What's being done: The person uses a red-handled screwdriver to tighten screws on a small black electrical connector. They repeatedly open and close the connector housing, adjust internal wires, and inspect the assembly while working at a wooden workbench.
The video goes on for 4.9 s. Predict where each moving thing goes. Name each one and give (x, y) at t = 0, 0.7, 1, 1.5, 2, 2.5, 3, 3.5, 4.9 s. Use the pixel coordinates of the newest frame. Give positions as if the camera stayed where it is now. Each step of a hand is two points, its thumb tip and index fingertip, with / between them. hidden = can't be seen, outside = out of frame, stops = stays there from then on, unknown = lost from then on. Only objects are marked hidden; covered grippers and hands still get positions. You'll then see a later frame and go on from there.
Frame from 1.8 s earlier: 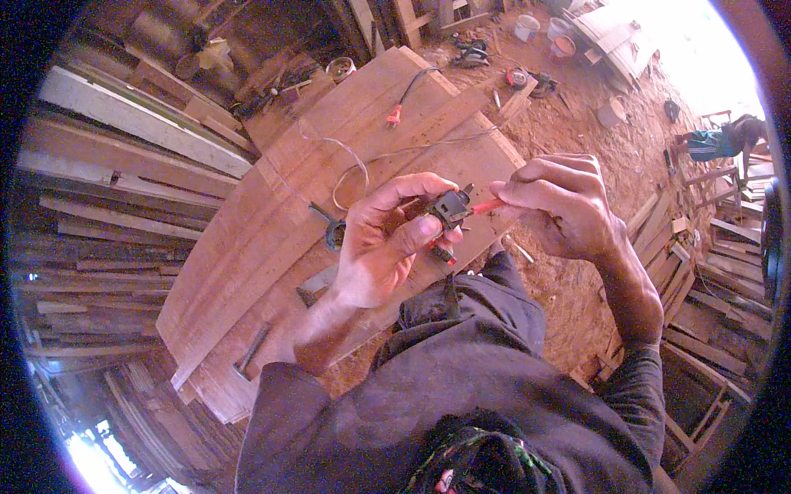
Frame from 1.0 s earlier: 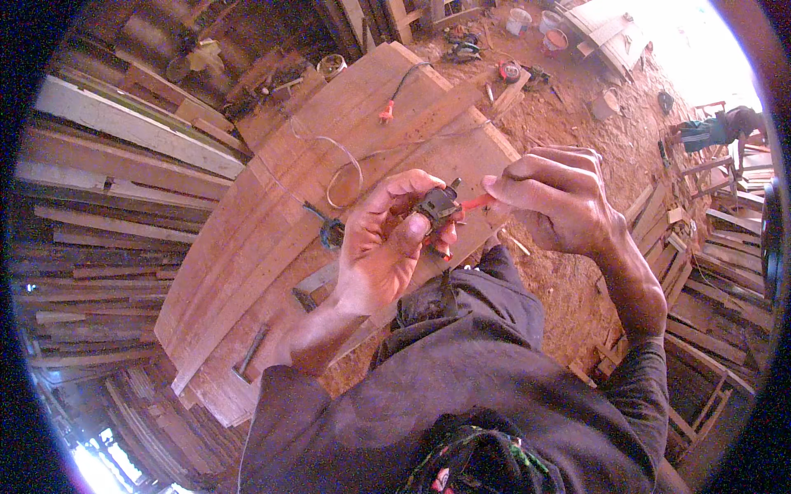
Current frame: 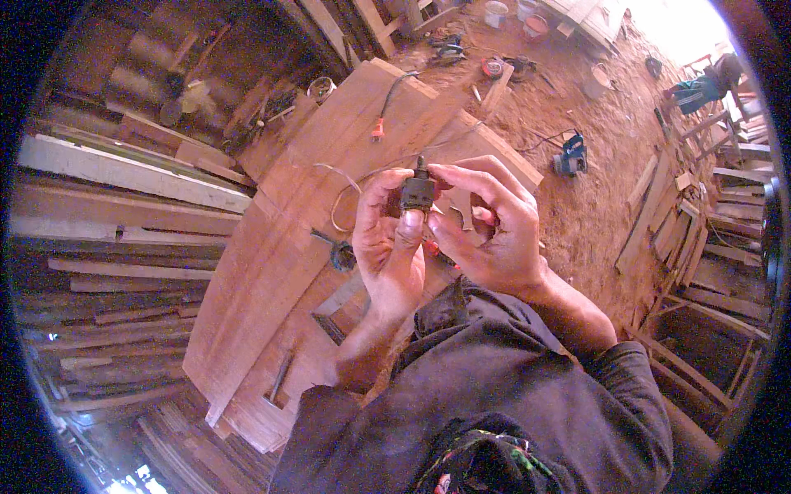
black toggle switch housing: (418, 193) (421, 196) (426, 202) (433, 211) (449, 216) (439, 218) (418, 195) (337, 182) (339, 177)
slim red-handled screwdriver: (484, 216) (495, 234) (495, 234) (509, 244) (521, 261) (511, 264) (483, 268) (429, 207) (408, 208)
left hand: (414, 216)/(397, 172) (417, 218)/(401, 177) (423, 223)/(407, 185) (429, 231)/(419, 191) (434, 235)/(445, 199) (427, 237)/(430, 207) (411, 203)/(410, 174) (347, 218)/(295, 154) (343, 191)/(299, 165)
right hand: (436, 214)/(439, 163) (434, 223)/(445, 183) (436, 221)/(447, 190) (443, 233)/(451, 199) (458, 237)/(465, 204) (453, 238)/(457, 210) (442, 214)/(434, 184) (451, 217)/(424, 191) (428, 226)/(417, 202)

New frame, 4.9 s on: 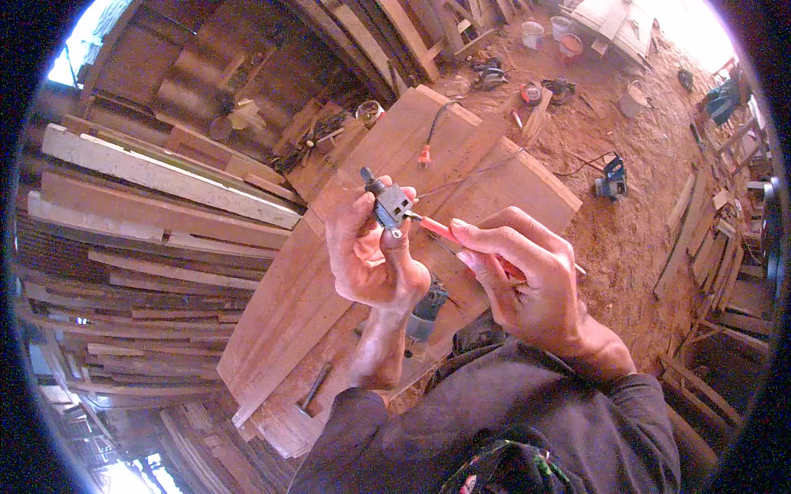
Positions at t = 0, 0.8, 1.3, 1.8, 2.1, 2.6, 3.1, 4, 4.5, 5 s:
black toggle switch housing: (392, 205) (403, 199) (440, 212) (456, 225) (452, 213) (404, 186) (390, 178) (444, 208) (444, 211) (451, 207)
slim red-handled screwdriver: (450, 233) (491, 200) (486, 204) (502, 216) (505, 203) (497, 187) (488, 174) (507, 202) stops
left hand: (395, 217)/(357, 193) (408, 215)/(365, 181) (436, 227)/(421, 198) (450, 239)/(443, 210) (452, 232)/(441, 200) (399, 215)/(385, 167) (384, 206)/(385, 166) (446, 222)/(425, 190) stops
right hand: (467, 250)/(458, 229) (448, 235)/(448, 190) (463, 231)/(465, 199) (469, 242)/(486, 217) (474, 230)/(486, 205) (442, 212)/(447, 179) (436, 198)/(441, 166) (457, 229)/(453, 180) (451, 222)/(452, 181) (461, 211)/(459, 179)

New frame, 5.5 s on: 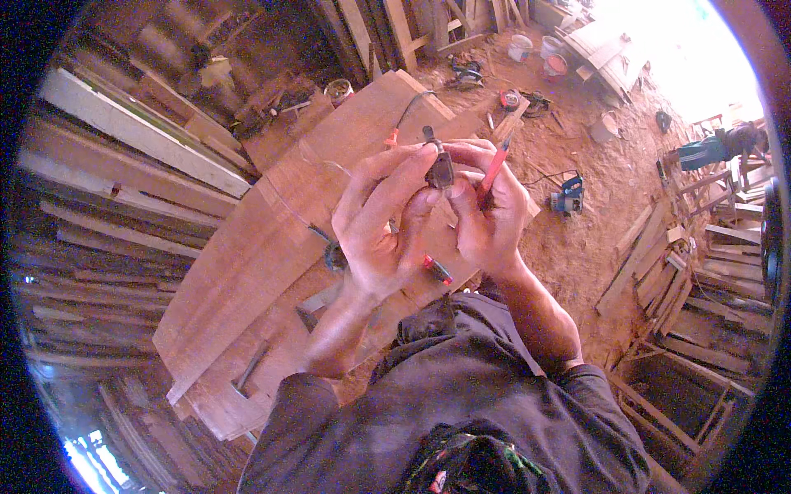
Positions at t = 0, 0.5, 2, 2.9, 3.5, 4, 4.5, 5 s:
black toggle switch housing: (440, 168) (447, 146) (419, 143) (390, 135) (377, 120) (389, 131) (390, 134) (379, 149)
slim red-handled screwdriver: (493, 170) (480, 144) (484, 158) (462, 168) (456, 187) (455, 184) (461, 191) (453, 205)
left hand: (425, 185)/(425, 149) (441, 179)/(419, 126) (422, 167)/(391, 117) (392, 150)/(371, 108) (385, 140)/(355, 100) (393, 151)/(364, 100) (398, 157)/(365, 113) (392, 166)/(348, 124)
right hand: (443, 178)/(439, 152) (449, 167)/(441, 131) (431, 161)/(425, 126) (468, 190)/(450, 146) (467, 194)/(458, 165) (471, 193)/(456, 171) (477, 198)/(463, 179) (468, 210)/(455, 188)

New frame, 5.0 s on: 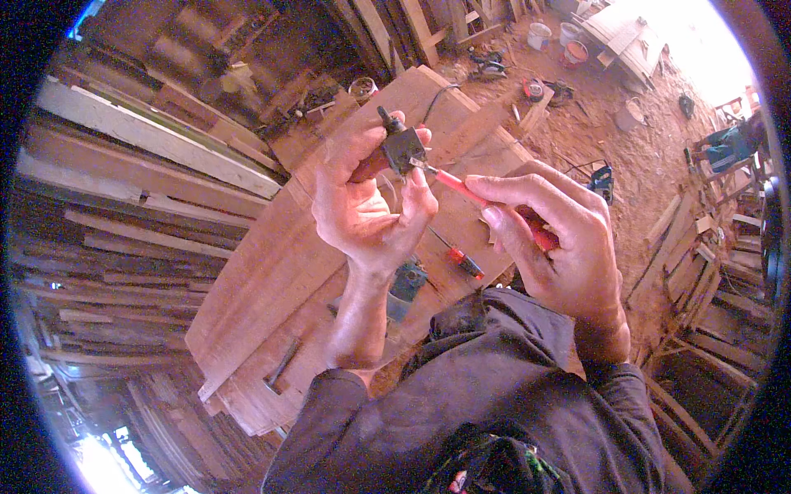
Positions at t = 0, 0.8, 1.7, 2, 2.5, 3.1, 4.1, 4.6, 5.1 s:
black toggle switch housing: (403, 148) (390, 161) (386, 167) (381, 172) (388, 176) (383, 172) (384, 180) (379, 171) (416, 177)
slim red-handled screwdriver: (480, 201) (467, 212) (461, 215) (457, 218) (461, 218) (440, 215) (437, 230) (445, 226) (472, 167)
left hand: (417, 165)/(371, 125) (408, 181)/(357, 133) (398, 180)/(359, 142) (391, 183)/(351, 148) (397, 189)/(362, 150) (395, 190)/(354, 152) (396, 190)/(358, 157) (384, 185)/(341, 147) (433, 206)/(392, 153)
right hand: (495, 206)/(481, 184) (489, 222)/(474, 205) (482, 224)/(466, 206) (477, 227)/(461, 206) (482, 224)/(465, 202) (466, 234)/(454, 214) (453, 254)/(442, 224) (464, 251)/(452, 219) (441, 196)/(458, 169)

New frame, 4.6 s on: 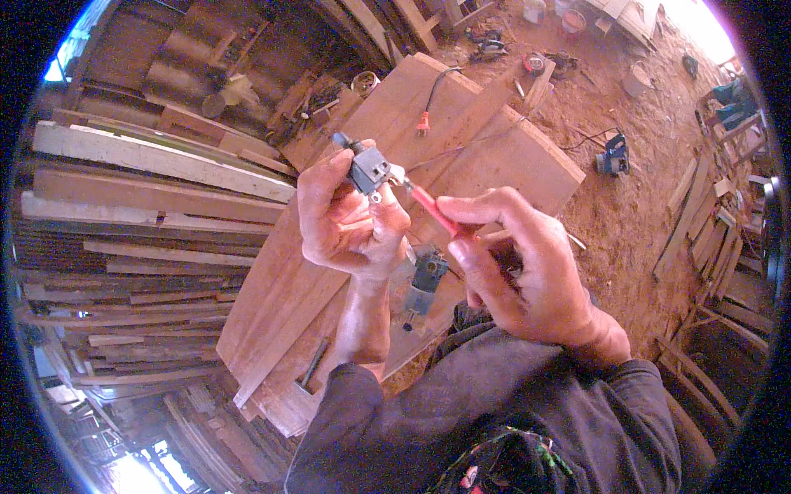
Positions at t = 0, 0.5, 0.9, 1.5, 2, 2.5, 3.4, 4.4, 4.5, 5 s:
black toggle switch housing: (368, 169) (405, 170) (448, 180) (446, 180) (407, 176) (412, 189) (462, 209) (470, 200) (471, 202) (479, 188)
slim red-handled screwdriver: (442, 217) (463, 152) (496, 151) (505, 161) (493, 159) (460, 207) hidden hidden hidden hidden
left hand: (375, 183)/(326, 150) (426, 199)/(379, 149) (449, 202)/(437, 159) (449, 212)/(437, 163) (401, 186)/(391, 158) (410, 201)/(404, 177) (447, 222)/(447, 206) (451, 211)/(456, 197) (451, 211)/(456, 196) (451, 205)/(456, 186)
right hand: (466, 242)/(450, 210) (434, 187)/(449, 156) (472, 198)/(480, 162) (472, 201)/(470, 162) (488, 181)/(490, 163) (460, 198)/(462, 184) (465, 217)/(450, 191) (473, 203)/(461, 180) (475, 201)/(462, 180) (481, 196)/(469, 167)

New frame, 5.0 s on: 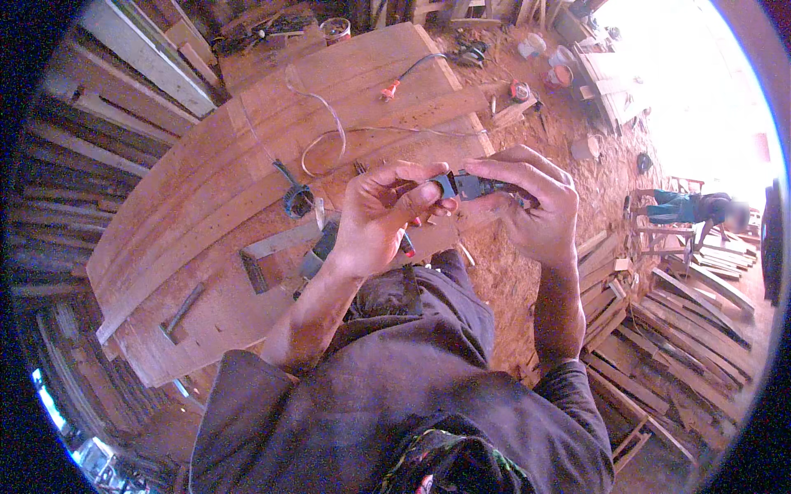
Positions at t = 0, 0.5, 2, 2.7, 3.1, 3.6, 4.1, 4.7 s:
black toggle switch housing: (473, 186) (488, 184) (488, 199) (482, 205) (478, 204) (477, 207) (477, 206) (476, 199)
black switch base: (444, 186) (438, 198) (448, 202) (433, 204) (432, 203) (438, 204) stops
left hand: (430, 190)/(440, 172) (421, 202)/(437, 174) (442, 216)/(440, 191) (420, 211)/(426, 185) (418, 208)/(425, 185) (425, 209)/(429, 185) stops
right hand: (471, 196)/(474, 162) (495, 191)/(491, 158) (500, 204)/(492, 183) (489, 210)/(487, 185) (480, 213)/(481, 184) (485, 215)/(477, 184) (488, 216)/(475, 183) (490, 209)/(470, 184)

